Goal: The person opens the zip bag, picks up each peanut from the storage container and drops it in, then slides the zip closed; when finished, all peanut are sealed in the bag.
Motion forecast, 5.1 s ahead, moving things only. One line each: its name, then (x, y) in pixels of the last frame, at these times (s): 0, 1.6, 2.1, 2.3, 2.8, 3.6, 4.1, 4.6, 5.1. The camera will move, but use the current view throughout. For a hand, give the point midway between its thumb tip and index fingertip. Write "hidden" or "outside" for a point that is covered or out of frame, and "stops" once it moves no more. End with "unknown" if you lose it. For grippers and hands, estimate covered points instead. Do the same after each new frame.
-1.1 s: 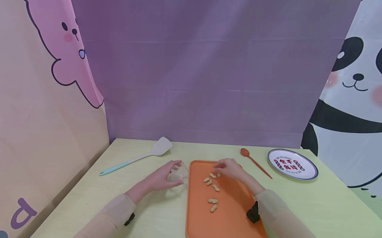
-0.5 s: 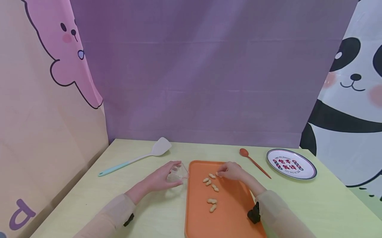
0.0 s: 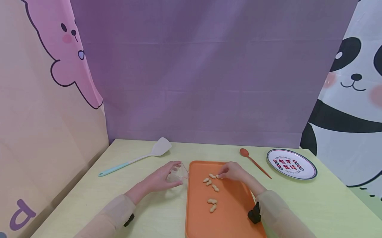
peanut in shell: (218, 176) (191, 172) (184, 175) (183, 175) hidden hidden hidden hidden hidden
right hand: (225, 174) (202, 173) (193, 173) (193, 173) (195, 172) (209, 167) (216, 168) (217, 174) (219, 175)

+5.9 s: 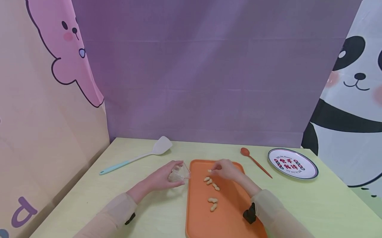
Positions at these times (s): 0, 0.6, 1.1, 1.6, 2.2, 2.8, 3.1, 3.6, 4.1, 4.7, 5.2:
peanut in shell: (210, 171) (197, 168) (187, 173) (184, 174) hidden hidden hidden hidden hidden hidden hidden
peanut in shell: (216, 186) (216, 186) (216, 186) (216, 186) (216, 186) (216, 186) (216, 186) (214, 187) (213, 188) (213, 188) (206, 179)
right hand: (217, 170) (205, 169) (195, 172) (194, 172) (200, 171) (214, 176) (219, 180) (221, 185) (221, 186) (221, 185) (215, 178)

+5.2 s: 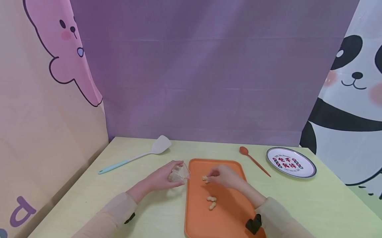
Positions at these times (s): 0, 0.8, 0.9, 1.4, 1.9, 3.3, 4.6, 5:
peanut in shell: (205, 178) (186, 173) (185, 174) hidden hidden hidden hidden hidden
peanut in shell: (208, 181) hidden hidden hidden hidden (206, 183) (204, 178) (197, 173)
right hand: (214, 177) (196, 172) (195, 172) (195, 172) (202, 172) (215, 180) (210, 176) (203, 172)

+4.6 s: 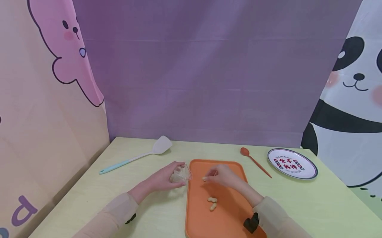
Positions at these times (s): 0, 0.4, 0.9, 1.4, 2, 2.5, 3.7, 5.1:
peanut in shell: (205, 178) (198, 174) (186, 174) hidden hidden hidden hidden hidden
peanut in shell: (206, 179) (206, 179) (206, 179) (206, 179) (206, 179) (206, 179) (206, 182) (193, 171)
right hand: (211, 177) (204, 173) (196, 173) (195, 173) (198, 172) (205, 171) (212, 180) (200, 171)

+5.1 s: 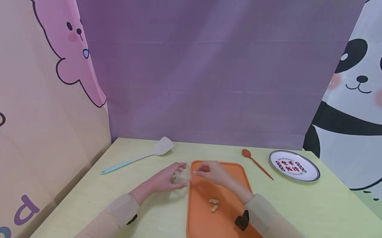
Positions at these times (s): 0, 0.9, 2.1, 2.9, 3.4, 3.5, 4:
peanut in shell: (195, 173) (186, 175) hidden hidden hidden hidden hidden
right hand: (201, 172) (195, 173) (212, 183) (220, 196) stops

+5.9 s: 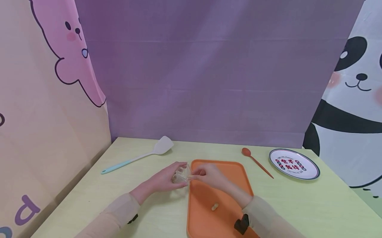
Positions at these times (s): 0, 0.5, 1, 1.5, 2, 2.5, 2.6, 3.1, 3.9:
peanut in shell: (215, 207) (215, 207) (215, 207) (215, 207) (215, 207) (215, 208) (215, 209) (216, 211) (207, 195)
right hand: (197, 175) (197, 175) (200, 174) (210, 181) (217, 193) (221, 201) (221, 202) (223, 205) (216, 193)

